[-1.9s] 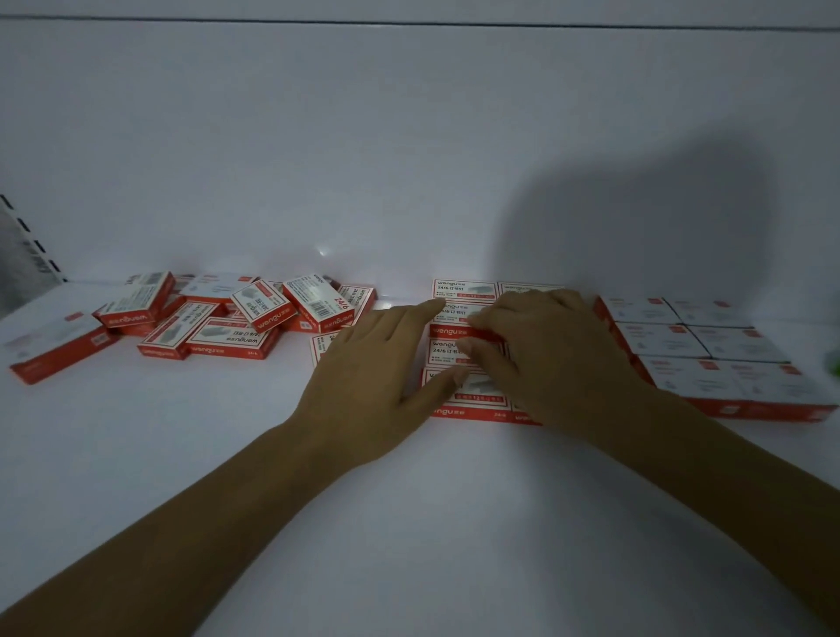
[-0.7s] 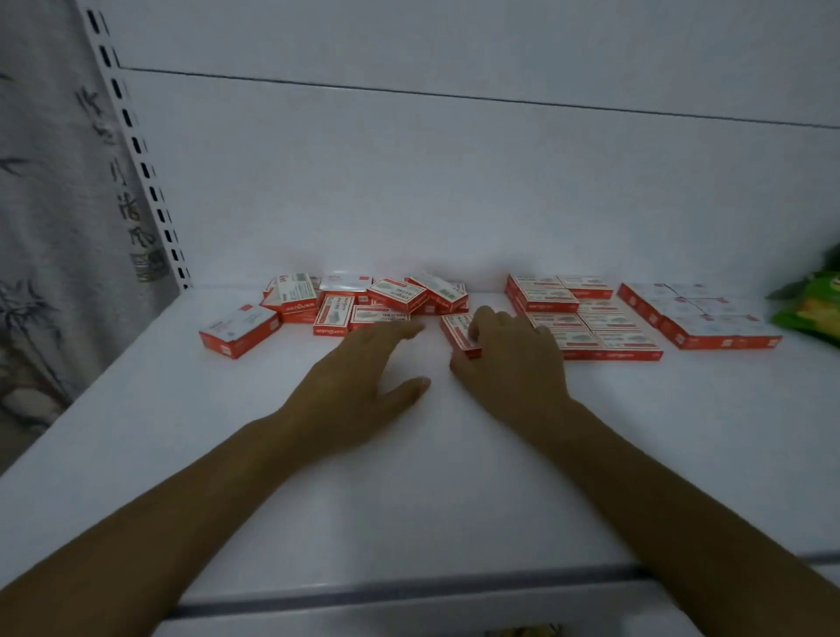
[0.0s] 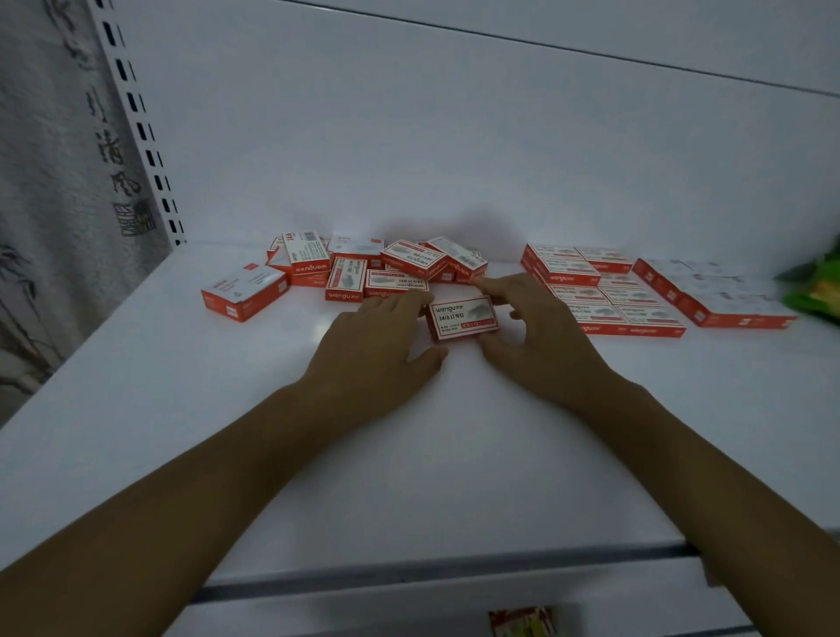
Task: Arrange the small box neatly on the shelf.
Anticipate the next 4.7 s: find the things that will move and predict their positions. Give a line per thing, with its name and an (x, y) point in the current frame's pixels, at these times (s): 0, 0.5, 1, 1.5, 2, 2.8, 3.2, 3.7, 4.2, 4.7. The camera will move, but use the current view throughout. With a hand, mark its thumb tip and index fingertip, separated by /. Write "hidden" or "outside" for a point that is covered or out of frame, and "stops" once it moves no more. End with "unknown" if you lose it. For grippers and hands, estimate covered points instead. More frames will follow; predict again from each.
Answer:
small red and white staple box: (462, 318) (462, 319) (459, 294) (460, 292) (593, 280) (640, 283) (632, 273) stops
left hand: (450, 338)/(436, 280) (432, 324)/(435, 284) (428, 313)/(426, 260) (458, 336)/(426, 235) (598, 355)/(584, 235) (648, 294)/(610, 250) (645, 295)/(600, 261) (646, 295)/(603, 262) (651, 310)/(605, 265) (657, 290)/(610, 255)
right hand: (479, 332)/(474, 280) (472, 334)/(474, 294) (469, 313)/(490, 243) (469, 313)/(481, 260) (619, 302)/(609, 252) (669, 287)/(647, 278) (659, 293)/(630, 280) (651, 298)/(623, 284) (668, 298)/(630, 266) (661, 285)/(640, 264)

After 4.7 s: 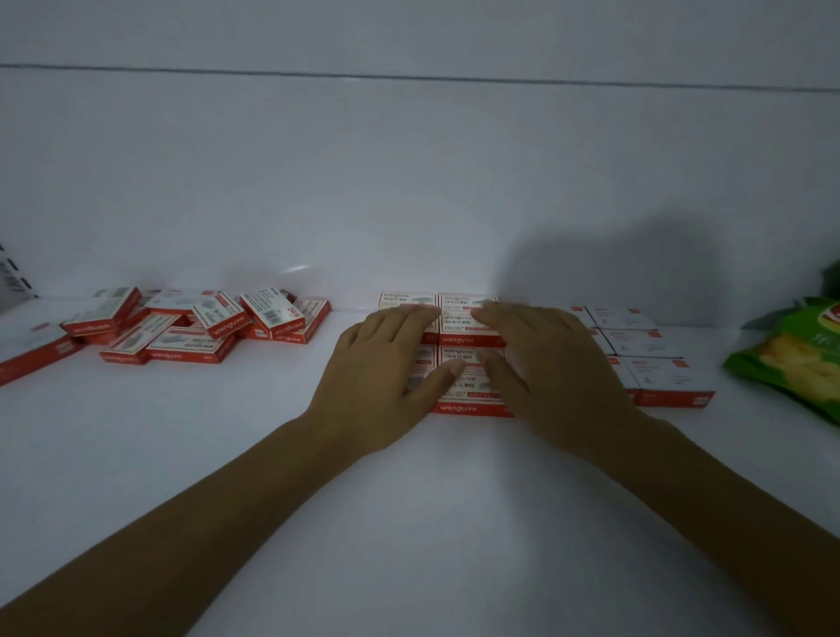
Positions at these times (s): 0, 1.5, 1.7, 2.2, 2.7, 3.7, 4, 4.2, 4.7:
small red and white staple box: (220, 314) (210, 341) (193, 334) (160, 327) (155, 315) (178, 335) (184, 308) (250, 294) (438, 293)
left hand: (460, 358)/(441, 308) (150, 382)/(153, 305) (149, 379)/(132, 289) (112, 359)/(53, 251) (132, 373)/(80, 263) (140, 368)/(52, 275) (103, 391)/(67, 266) (155, 403)/(65, 259) (391, 378)/(366, 245)
right hand: (480, 350)/(477, 319) (188, 362)/(212, 304) (203, 352)/(194, 288) (145, 334)/(147, 285) (154, 329)/(148, 270) (151, 362)/(176, 301) (152, 329)/(176, 273) (223, 319)/(243, 256) (424, 324)/(449, 255)

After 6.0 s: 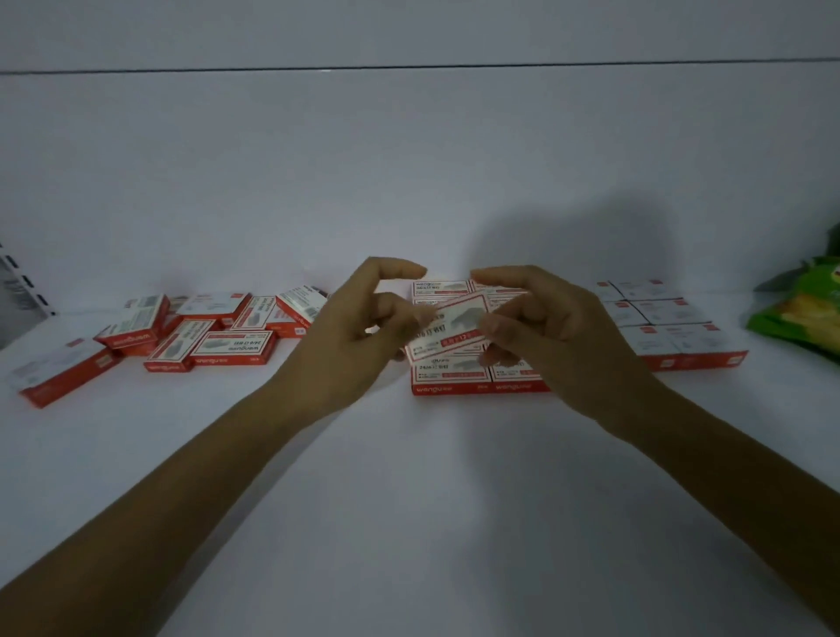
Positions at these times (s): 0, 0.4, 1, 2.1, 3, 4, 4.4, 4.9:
small red and white staple box: (232, 347) (232, 347) (232, 347) (232, 347) (232, 347) (231, 355) (142, 345) (135, 404)
left hand: (430, 310)/(432, 277) (427, 309)/(416, 283) (462, 369)/(427, 276) (452, 372)/(434, 291) (199, 396)/(183, 303) (160, 421)/(149, 333) (100, 358)/(120, 320) (119, 377)/(154, 334)
right hand: (481, 318)/(468, 277) (475, 349)/(481, 297) (471, 348)/(475, 324) (461, 367)/(458, 340) (263, 370)/(271, 323) (227, 374)/(256, 334) (115, 374)/(183, 337) (131, 357)/(155, 363)

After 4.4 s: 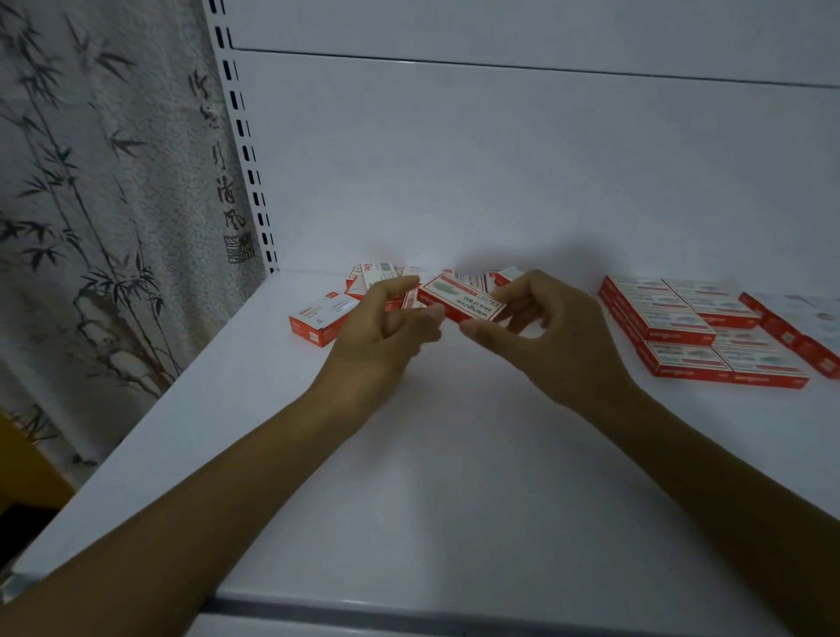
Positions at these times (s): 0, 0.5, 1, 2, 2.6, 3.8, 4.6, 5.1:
small red and white staple box: (461, 298) (451, 349) (477, 303) (799, 303) (730, 334) stops
left hand: (444, 304)/(427, 276) (455, 323)/(467, 291) (447, 317)/(457, 298) (766, 296)/(756, 290) (722, 352)/(699, 308) (740, 359)/(708, 330) (384, 348)/(367, 285) (336, 347)/(293, 282)
right hand: (463, 319)/(488, 296) (477, 305)/(463, 315) (508, 289)/(499, 287) outside/(839, 293) (765, 342)/(763, 301) (754, 332)/(733, 328) (434, 366)/(432, 344) (332, 339)/(316, 288)

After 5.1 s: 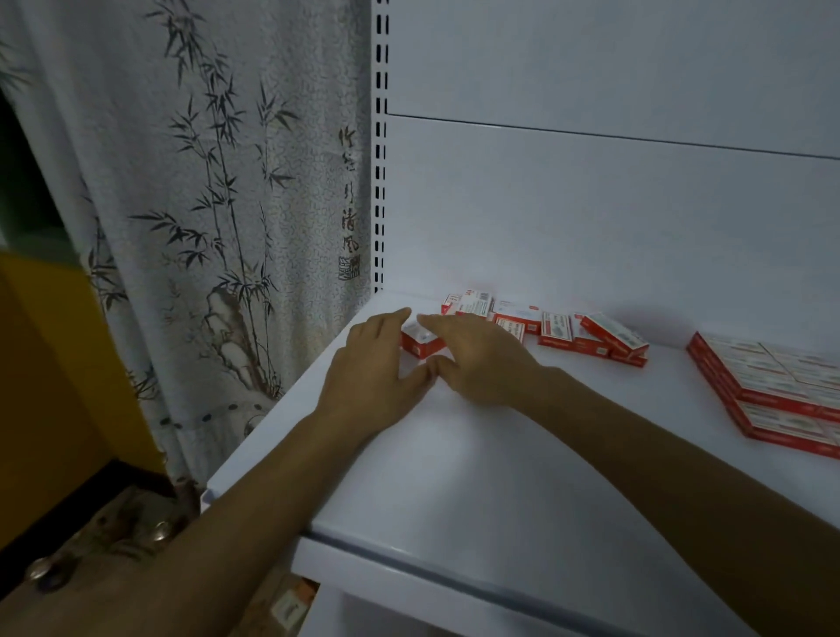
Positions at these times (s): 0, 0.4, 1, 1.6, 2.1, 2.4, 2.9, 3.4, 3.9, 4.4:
white deli box with red sides: (423, 338) (436, 350) (451, 347) (586, 392) outside outside outside outside outside outside
left hand: (437, 361)/(407, 301) (430, 359)/(409, 305) (435, 371)/(415, 306) (646, 435)/(605, 322) outside outside outside outside outside outside
right hand: (431, 353)/(422, 308) (430, 366)/(435, 326) (450, 364)/(459, 317) (594, 414)/(587, 365) outside outside outside outside outside outside

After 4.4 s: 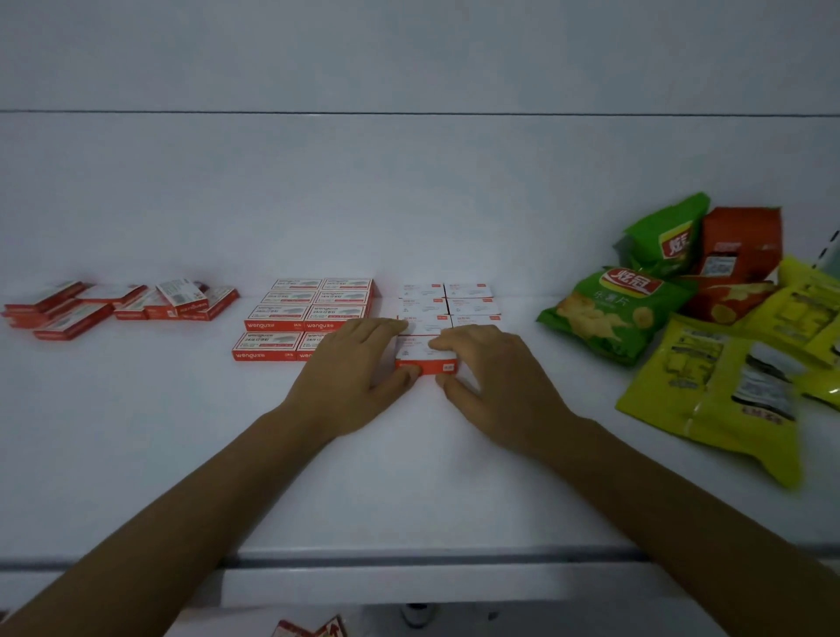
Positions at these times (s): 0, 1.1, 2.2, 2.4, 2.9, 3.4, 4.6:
white deli box with red sides: (425, 353) (460, 356) stops
small red and white staple box: (73, 319) (73, 319) (97, 328) (84, 332) (80, 329) (60, 289) (281, 316)
left hand: (420, 365)/(403, 325) (104, 377)/(142, 337) (39, 345)/(44, 299) (47, 351)/(49, 301) (42, 346)/(47, 299) (25, 329)/outside (242, 354)/(234, 282)
right hand: (441, 378)/(435, 347) (125, 336)/(141, 300) (50, 339)/(123, 317) (65, 343)/(102, 312) (80, 343)/(86, 300) (57, 306)/(62, 259) (286, 333)/(293, 292)

